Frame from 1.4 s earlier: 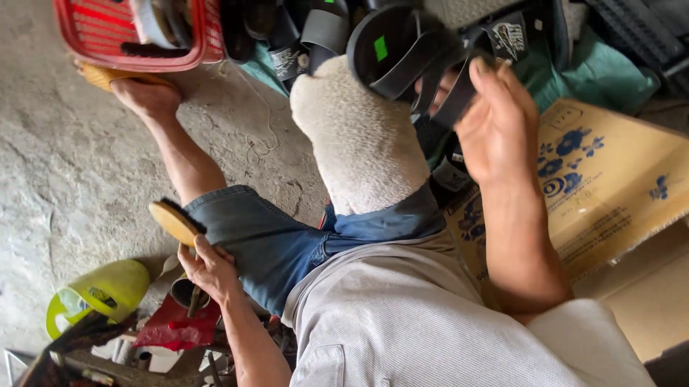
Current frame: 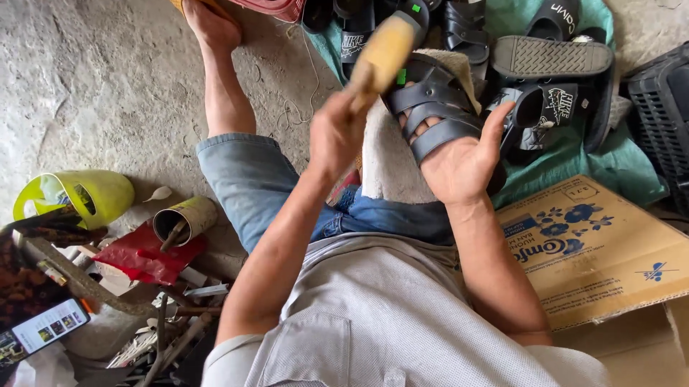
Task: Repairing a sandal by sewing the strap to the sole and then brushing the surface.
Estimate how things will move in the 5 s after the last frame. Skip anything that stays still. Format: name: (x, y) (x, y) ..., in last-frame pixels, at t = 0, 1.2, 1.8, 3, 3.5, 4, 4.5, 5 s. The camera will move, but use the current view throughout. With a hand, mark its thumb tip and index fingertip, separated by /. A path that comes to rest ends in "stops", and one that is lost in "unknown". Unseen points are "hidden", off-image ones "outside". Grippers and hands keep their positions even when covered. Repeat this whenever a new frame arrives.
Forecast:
black strappy sandal with green sticker: (436, 113) (423, 102) (420, 117) (427, 118) (446, 111) (406, 70) (413, 79) (481, 59)
wooden shoe brush: (380, 59) (466, 170) (441, 155) (390, 158) (364, 125) (386, 153) (393, 123) (413, 140)
left hand: (364, 98)/(372, 78) (417, 213)/(433, 193) (408, 183)/(425, 161) (375, 194)/(377, 164) (350, 172)/(341, 133) (388, 189)/(392, 163) (394, 161)/(390, 126) (401, 186)/(399, 153)
right hand: (518, 96)/(440, 82) (450, 179)/(449, 160) (446, 183)/(457, 162) (470, 162)/(465, 140) (500, 118)/(451, 79) (486, 98)/(456, 78) (445, 104)/(399, 83) (464, 97)/(456, 71)

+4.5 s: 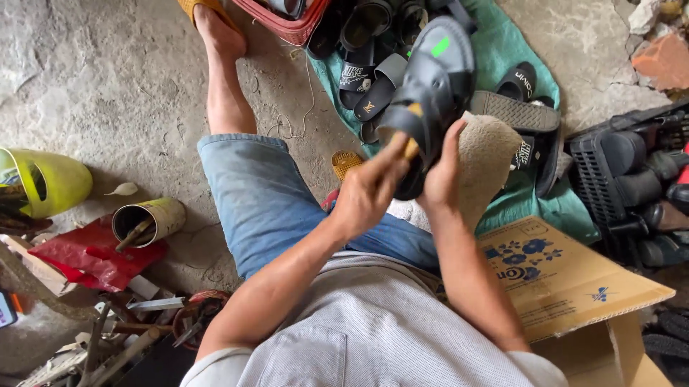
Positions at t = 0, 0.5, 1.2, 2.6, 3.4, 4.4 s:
black strappy sandal with green sticker: (431, 97) (489, 87) (468, 88) (446, 115) (408, 152) (398, 166)
wooden shoe brush: (410, 131) (425, 148) (419, 182) (428, 107) (424, 108) (395, 119)
left hand: (406, 165)/(407, 133) (409, 188)/(412, 158) (393, 214)/(403, 185) (399, 167)/(404, 139) (391, 160)/(400, 130) (355, 162)/(369, 136)
right hand: (456, 120)/(416, 100) (474, 115)/(465, 96) (508, 96)/(483, 95) (477, 142)/(444, 106) (451, 126)/(421, 113) (439, 155)/(418, 146)

